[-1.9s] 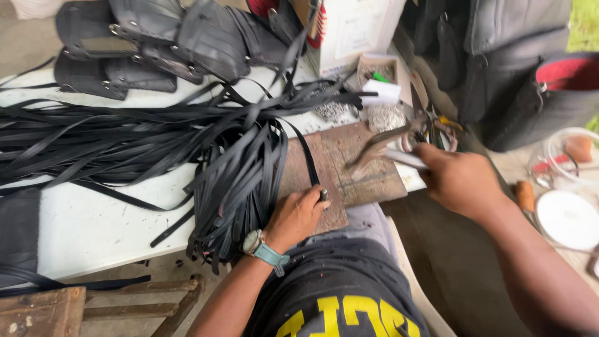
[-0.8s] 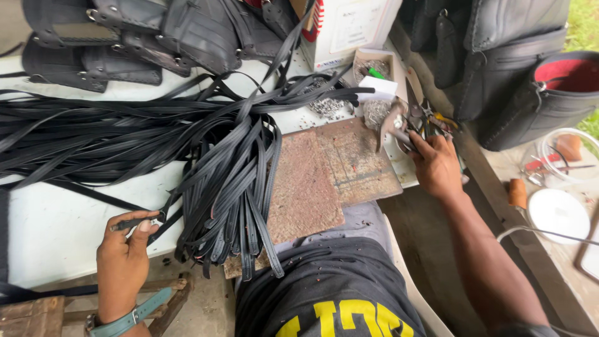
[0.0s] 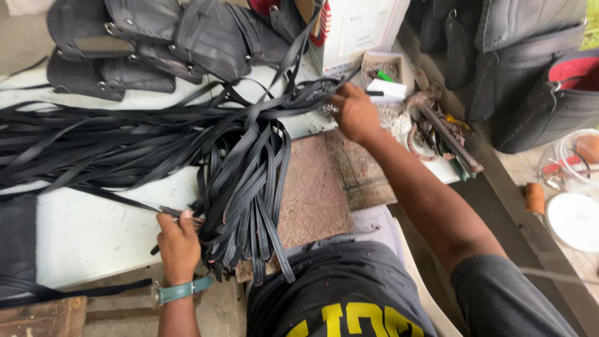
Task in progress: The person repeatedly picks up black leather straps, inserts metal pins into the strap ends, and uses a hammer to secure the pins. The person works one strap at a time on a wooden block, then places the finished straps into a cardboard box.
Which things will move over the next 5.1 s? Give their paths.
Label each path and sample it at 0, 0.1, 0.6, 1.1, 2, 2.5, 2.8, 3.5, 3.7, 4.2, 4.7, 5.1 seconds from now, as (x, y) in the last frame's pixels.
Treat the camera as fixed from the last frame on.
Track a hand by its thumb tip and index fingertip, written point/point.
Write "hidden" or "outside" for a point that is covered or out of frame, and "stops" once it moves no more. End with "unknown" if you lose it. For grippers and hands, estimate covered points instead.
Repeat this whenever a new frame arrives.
claw hammer: (442, 128) (442, 128) (442, 128) (442, 128) (442, 128) (442, 128) (442, 128) (442, 128) (442, 128) (437, 118) (562, 95) (495, 112)
small metal punch: (180, 214) (182, 215) (131, 240) (276, 232) (315, 184) (303, 182) (293, 183) (313, 182) (315, 184) (318, 182) (326, 189) (325, 188)
black leather strap: (314, 98) (310, 99) (305, 149) (297, 164) (308, 154) (310, 157) (310, 157) (311, 154) (310, 153) (308, 148) stops
left hand: (191, 213)/(179, 216) (192, 213)/(180, 218) (141, 231)/(133, 236) (293, 226)/(289, 221) (323, 191)/(319, 196) (315, 191)/(309, 184) (300, 192)/(292, 181) (320, 190)/(316, 180) (324, 191)/(317, 183) (325, 191)/(321, 181) (325, 198)/(326, 184) (325, 196)/(327, 181)
right hand: (332, 115)/(323, 102) (323, 109)/(317, 104) (343, 187)/(336, 171) (344, 214)/(333, 208) (335, 226)/(330, 206) (330, 228)/(322, 202) (331, 229)/(325, 200) (333, 233)/(325, 202) (384, 187)/(381, 166) (437, 120)/(442, 104) (509, 104)/(537, 87) (511, 138)/(532, 118)

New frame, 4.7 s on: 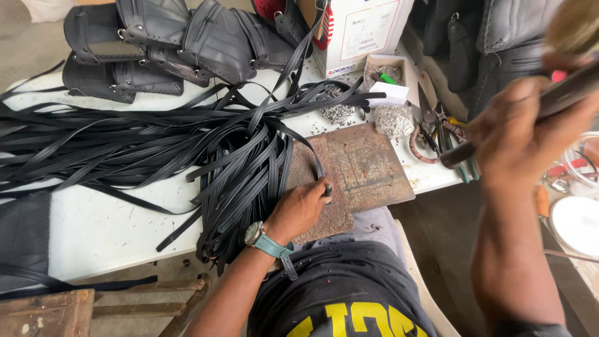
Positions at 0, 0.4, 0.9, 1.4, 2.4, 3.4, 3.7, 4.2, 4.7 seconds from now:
claw hammer: (562, 96) (498, 113) (451, 125) (411, 127) (439, 159) stops
small metal punch: (328, 190) (327, 189) (294, 171) (199, 211) (325, 217) (327, 201) (322, 197) (324, 192) (317, 182)
black leather strap: (310, 148) (312, 149) (306, 147) (287, 160) hidden hidden hidden hidden hidden
left hand: (327, 199)/(328, 184) (327, 197)/(329, 182) (303, 171)/(300, 166) (206, 213)/(204, 204) (327, 220)/(323, 214) (327, 211)/(321, 204) (326, 207)/(318, 211) (325, 201)/(315, 207) (322, 188)/(313, 195)
right hand: (510, 106)/(540, 88) (512, 139)/(533, 119) (452, 142)/(458, 124) (403, 135)/(403, 117) (320, 177)/(325, 172) (325, 180)/(325, 174) (345, 211)/(336, 197) (344, 212)/(333, 195) (344, 214)/(330, 196)

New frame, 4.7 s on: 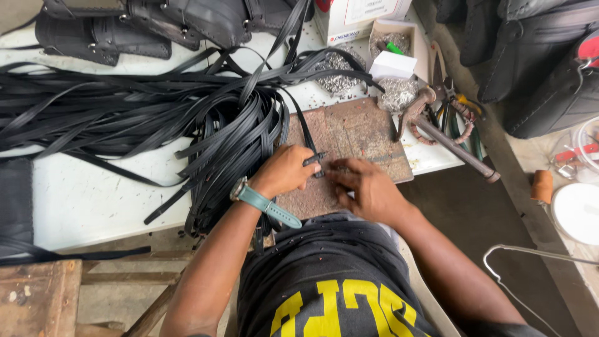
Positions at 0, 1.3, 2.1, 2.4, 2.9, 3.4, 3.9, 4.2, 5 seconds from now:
claw hammer: (443, 139) (443, 139) (430, 130) (465, 100) (446, 90) (434, 110) (445, 124) (454, 148) (454, 148)
small metal punch: (314, 159) (309, 157) (318, 159) (320, 158) (320, 155) (309, 155) (227, 137) (166, 191) (204, 201)
black leather strap: (302, 122) (302, 124) (301, 118) (300, 115) (302, 115) (301, 121) (279, 130) (287, 141) (287, 141)
left hand: (318, 165)/(309, 172) (316, 162)/(309, 155) (327, 166)/(319, 159) (327, 164)/(320, 160) (327, 164)/(321, 158) (316, 158)/(311, 155) (232, 141)/(238, 137) (178, 194)/(175, 183) (212, 198)/(208, 188)
right hand: (340, 193)/(326, 174) (332, 209)/(323, 175) (426, 142)/(436, 126) (451, 112)/(458, 108) (423, 114)/(427, 96) (431, 130)/(437, 110) (439, 137)/(439, 117) (376, 101)/(380, 87) (334, 41)/(324, 41)

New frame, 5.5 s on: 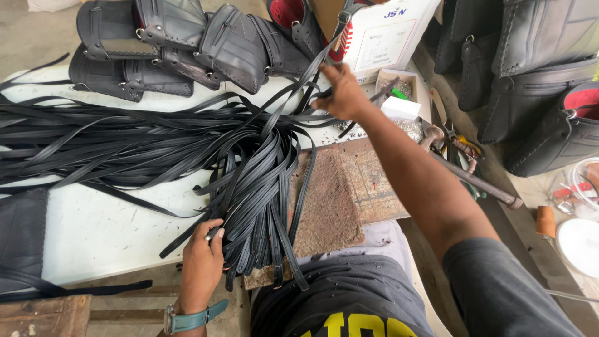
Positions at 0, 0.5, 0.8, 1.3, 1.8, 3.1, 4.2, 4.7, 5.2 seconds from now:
small metal punch: (212, 233) (214, 232) (208, 228) (189, 233) (324, 210) (333, 220) (319, 195) (300, 183) (312, 193)
black leather strap: (316, 96) (329, 82) (345, 132) (313, 179) (315, 180) (317, 181) (300, 170) stops
left hand: (221, 231)/(219, 222) (223, 231)/(220, 222) (219, 226)/(214, 221) (202, 221)/(202, 218) (323, 214)/(325, 198) (336, 221)/(332, 208) (325, 207)/(323, 209) (311, 196)/(308, 194) (317, 200)/(320, 192)
right hand: (312, 105)/(316, 70) (359, 85)/(356, 72) (392, 136)/(388, 135) (355, 212)/(343, 198) (359, 254)/(353, 248) (354, 203)/(354, 197) (338, 247)/(337, 209) (333, 244)/(329, 211) (339, 234)/(340, 206)

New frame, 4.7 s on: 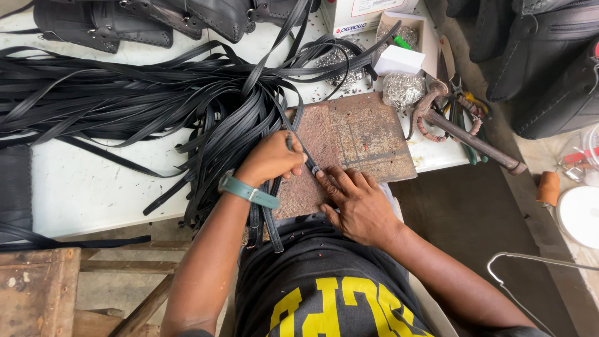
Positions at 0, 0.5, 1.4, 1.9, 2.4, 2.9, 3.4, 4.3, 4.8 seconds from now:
small metal punch: (291, 144) (304, 155) (325, 150) (317, 176) (309, 159) (291, 146) (296, 150) (315, 155) (319, 159)
black leather strap: (291, 129) (289, 128) (294, 121) (302, 130) (304, 133) (303, 132) (303, 131) (298, 122) (299, 124)
left hand: (302, 158)/(299, 156) (308, 163)/(312, 153) (322, 165)/(312, 155) (321, 182)/(314, 176) (314, 167)/(310, 172) (306, 162)/(301, 153) (308, 160)/(302, 154) (319, 163)/(316, 157) (324, 167)/(320, 158)
right hand: (322, 207)/(319, 173) (328, 197)/(331, 169) (335, 187)/(332, 174) (326, 179)/(328, 172) (331, 205)/(326, 180) (326, 206)/(321, 175) (329, 202)/(323, 175) (372, 182)/(367, 162) (447, 124)/(459, 116)

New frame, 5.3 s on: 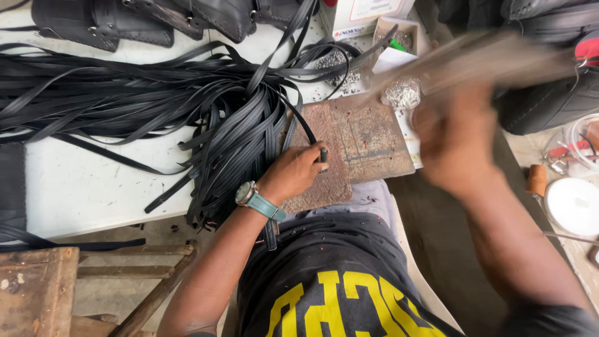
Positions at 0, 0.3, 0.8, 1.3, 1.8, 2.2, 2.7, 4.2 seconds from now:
claw hammer: (468, 75) (561, 107) (455, 116) (444, 125) (451, 133) stops
small metal punch: (323, 155) (324, 154) (272, 137) (192, 148) (184, 172) (167, 178) (279, 194) (303, 131)
black leather strap: hidden hidden hidden hidden (315, 79) (326, 77) (311, 133) (319, 126)
left hand: (325, 164)/(323, 156) (324, 163)/(320, 158) (276, 129)/(279, 127) (206, 150)/(208, 143) (196, 167)/(187, 174) (178, 175)/(172, 175) (307, 185)/(304, 178) (334, 136)/(320, 145)
right hand: (417, 118)/(432, 88) (481, 114)/(493, 98) (449, 128)/(459, 107) (437, 137)/(442, 119) (327, 90)/(334, 77) (348, 101)/(344, 93) (343, 176)/(334, 146) (332, 181)/(332, 181)

